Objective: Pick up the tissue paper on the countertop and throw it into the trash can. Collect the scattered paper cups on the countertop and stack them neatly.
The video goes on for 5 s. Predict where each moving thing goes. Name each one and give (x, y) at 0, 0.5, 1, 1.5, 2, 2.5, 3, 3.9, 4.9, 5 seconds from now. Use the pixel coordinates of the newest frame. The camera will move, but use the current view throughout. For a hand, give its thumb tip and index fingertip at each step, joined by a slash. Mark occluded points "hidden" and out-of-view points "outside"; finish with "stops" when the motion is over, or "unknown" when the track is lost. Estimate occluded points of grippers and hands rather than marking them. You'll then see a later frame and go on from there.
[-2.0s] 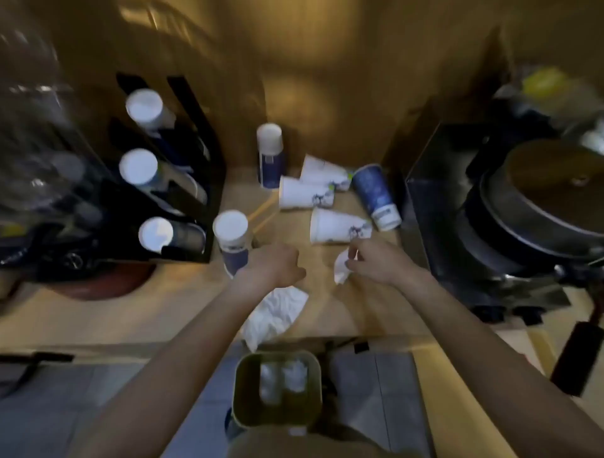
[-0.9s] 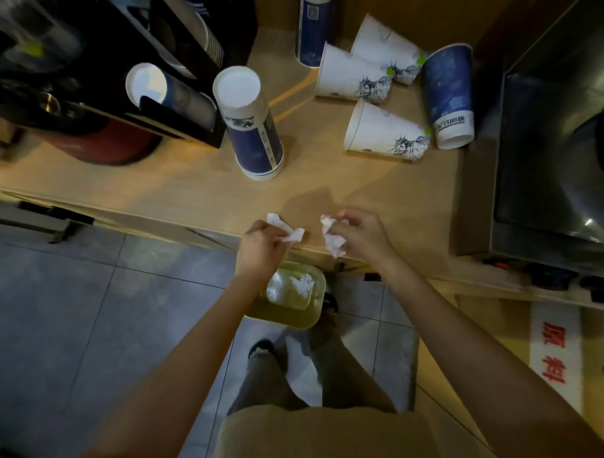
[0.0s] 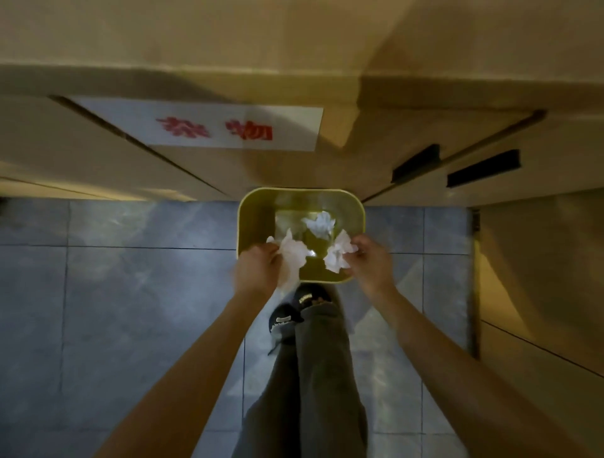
large crumpled white tissue: (291, 258) (293, 247) (295, 228) (295, 228) (295, 228) (295, 228) hidden hidden hidden hidden
small crumpled white tissue: (339, 252) (316, 236) (324, 237) (324, 237) (324, 237) (324, 237) hidden hidden hidden hidden
left hand: (275, 249)/(277, 244) (285, 244)/(283, 238) (277, 212)/(276, 218) unknown
right hand: (346, 253)/(341, 247) (315, 247)/(313, 237) (345, 207)/(342, 214) unknown

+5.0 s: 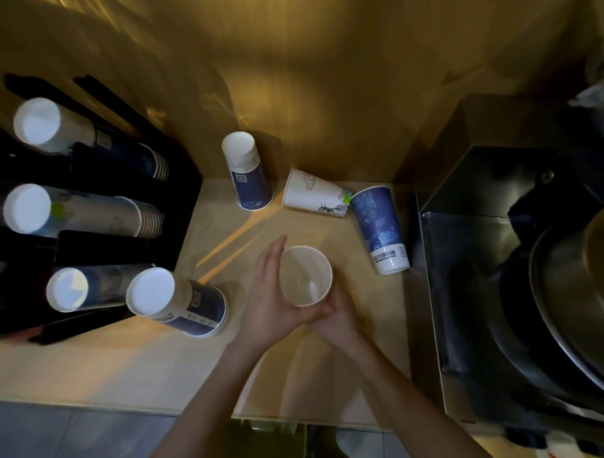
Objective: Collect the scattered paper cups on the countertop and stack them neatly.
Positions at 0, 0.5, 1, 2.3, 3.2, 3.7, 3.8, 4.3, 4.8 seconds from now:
white printed paper cup: (306, 285) (304, 280) (305, 280) (307, 275) (258, 274) (258, 281) stops
white printed paper cup: (316, 194) (311, 193) (307, 198) (303, 266) (249, 264) stops
tall blue paper cup: (380, 229) (380, 229) (380, 229) (380, 229) (380, 229) (380, 229) (374, 219) (377, 221) (364, 223)
tall blue paper cup: (247, 172) (247, 172) (247, 172) (247, 172) (247, 172) (247, 172) (246, 166) (250, 176) (260, 155)
left hand: (334, 310)/(290, 234) (330, 299)/(287, 243) (326, 300)/(289, 246) (330, 296)/(286, 253) (254, 292)/(227, 254) (238, 195)/(228, 165) (247, 168)/(227, 143) (250, 160)/(234, 143) (255, 140)/(208, 107)
right hand: (305, 295)/(308, 281) (325, 208)/(324, 180) (322, 207)/(308, 174) (287, 302)/(319, 239) (240, 297)/(264, 232) (333, 236)/(361, 208) (357, 234)/(390, 204) (362, 253)/(399, 216) (346, 250)/(380, 226)

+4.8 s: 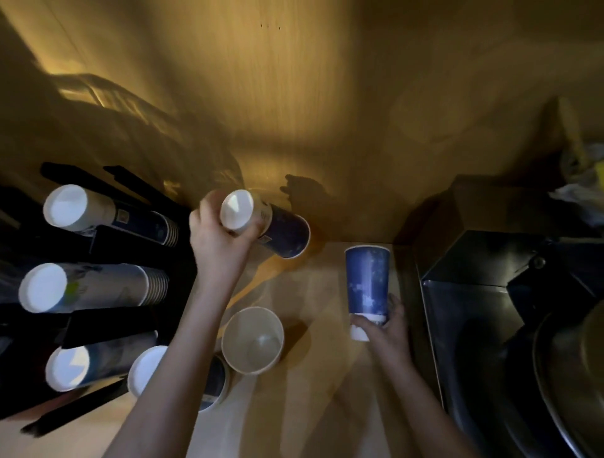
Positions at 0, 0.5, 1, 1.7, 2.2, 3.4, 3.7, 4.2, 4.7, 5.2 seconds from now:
tall blue paper cup: (367, 289) (343, 349) (363, 360) (340, 358) (338, 369) stops
tall blue paper cup: (266, 224) (304, 254) (352, 320) (388, 314) (347, 345) (358, 340) stops
tall blue paper cup: (179, 378) (179, 378) (179, 378) (179, 378) (179, 378) (179, 378) (179, 378) (173, 379) (204, 371) (230, 418)
nested white printed paper cups: hidden hidden hidden hidden hidden hidden hidden hidden (96, 418) outside
left hand: (264, 221)/(223, 191) (262, 297)/(239, 278) (314, 392)/(334, 381) (375, 408)/(309, 323) (359, 391)/(326, 336) (357, 399)/(325, 331) (259, 433)/(254, 414) (166, 409)/(170, 395) (119, 417)/(138, 405) (115, 454)/(126, 457)
right hand: (350, 319)/(382, 293) (324, 386)/(346, 351) (373, 374)/(380, 326) (363, 366)/(443, 280) (330, 391)/(368, 323) (339, 398)/(404, 317) (277, 388)/(285, 344) (133, 399)/(150, 336) (180, 397)/(205, 350) outside/(259, 363)

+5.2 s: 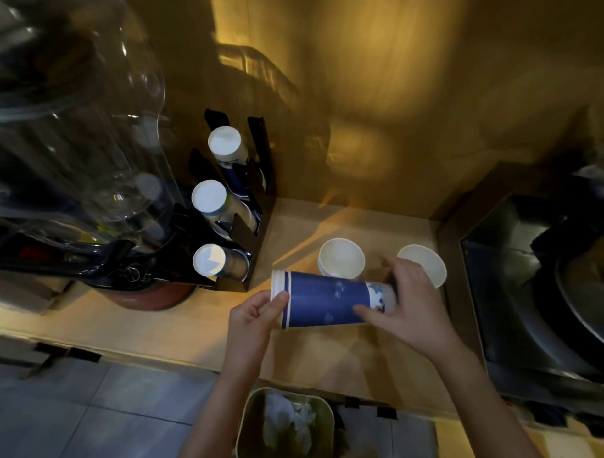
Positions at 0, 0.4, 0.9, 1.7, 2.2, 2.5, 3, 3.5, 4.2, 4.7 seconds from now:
tall blue paper cup: (338, 299) (362, 318) (445, 280) (427, 263) (419, 269) stops
tall blue paper cup: hidden hidden (316, 291) (340, 312) (346, 312) (365, 318) (375, 317) (393, 211) (344, 254) (347, 253)
nested white printed paper cups: (277, 297) (306, 308) (261, 309) (302, 349) (306, 344) (317, 320) (305, 316) (264, 291) (274, 288) (295, 285)
left hand: (286, 294)/(295, 295) (314, 304)/(323, 305) (262, 286)/(274, 281) (298, 319)/(311, 315) (304, 315)/(316, 309) (324, 308)/(335, 309) (285, 309)/(295, 307) (235, 329)/(243, 314) (253, 331)/(260, 316) (273, 307)/(278, 300)
right hand: (353, 308)/(374, 255) (317, 343)/(321, 275) (405, 303)/(430, 236) (414, 275)/(452, 247) (413, 285)/(446, 254) (358, 330)/(360, 262) (345, 346)/(347, 282) (378, 230)/(431, 192) (332, 264)/(363, 232) (330, 268)/(363, 218)

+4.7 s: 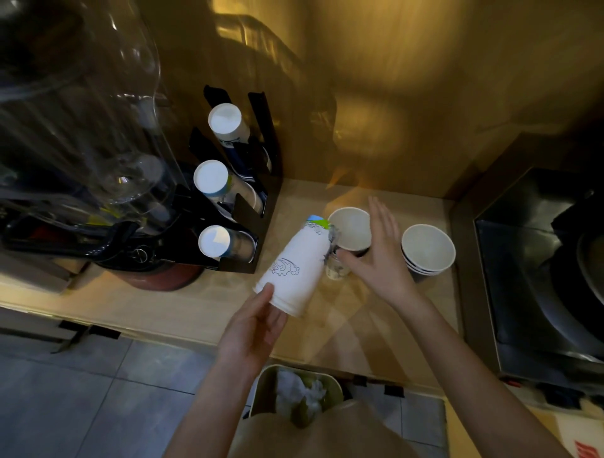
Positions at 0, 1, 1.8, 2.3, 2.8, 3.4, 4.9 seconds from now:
tall blue paper cup: (417, 268) (417, 268) (417, 268) (417, 268) (417, 268) (417, 268) (435, 243)
tall blue paper cup: (349, 232) (349, 232) (350, 234) (373, 210) (482, 218) (434, 245) (431, 224)
nested white printed paper cups: (297, 265) (296, 264) (291, 275) (301, 274) (315, 208) (355, 226) (341, 243)
left hand: (275, 287)/(280, 280) (315, 293)/(264, 237) (310, 293)/(275, 249) (318, 294)/(294, 252) (343, 224)/(306, 173) (372, 247)/(356, 208) (448, 252)/(421, 184)
right hand: (333, 248)/(368, 196) (296, 296)/(316, 241) (339, 255)/(370, 207) (363, 215)/(411, 171) (489, 213)/(552, 184) (412, 263)/(455, 223) (450, 227)/(412, 238)

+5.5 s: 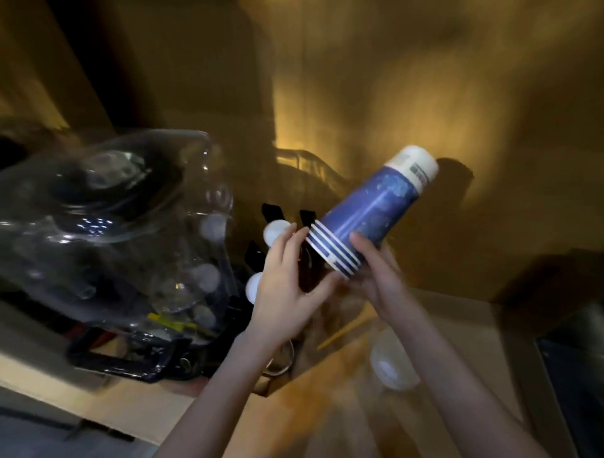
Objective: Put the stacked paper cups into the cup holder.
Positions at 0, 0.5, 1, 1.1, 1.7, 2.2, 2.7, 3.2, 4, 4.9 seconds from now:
white printed paper cup: (384, 380) (384, 380) (384, 380) (384, 380) (384, 380) (382, 357) (379, 329) (375, 297) (243, 337) (257, 350)
tall blue paper cup: (377, 206) (284, 193) (281, 226) (279, 232) (284, 231) (279, 241) stops
nested white printed paper cups: (396, 357) (396, 357) (396, 357) (396, 357) (396, 357) (400, 355) (394, 360) (346, 338) hidden hidden
left hand: (341, 270)/(311, 225) (270, 213)/(249, 173) (283, 228)/(273, 186) (286, 236)/(273, 199) (295, 239)/(281, 206) (418, 392)/(393, 323) (408, 395)/(382, 323) (367, 366)/(329, 310) (196, 362)/(200, 317) (252, 364)/(243, 326)
right hand: (343, 236)/(349, 225) (257, 241)/(294, 202) (266, 259)/(293, 231) (274, 262)/(294, 235) (381, 267)/(374, 268) (434, 391)/(426, 400) (408, 363)/(380, 376) (379, 316)/(356, 307) (223, 385)/(247, 329) (253, 373)/(251, 339)

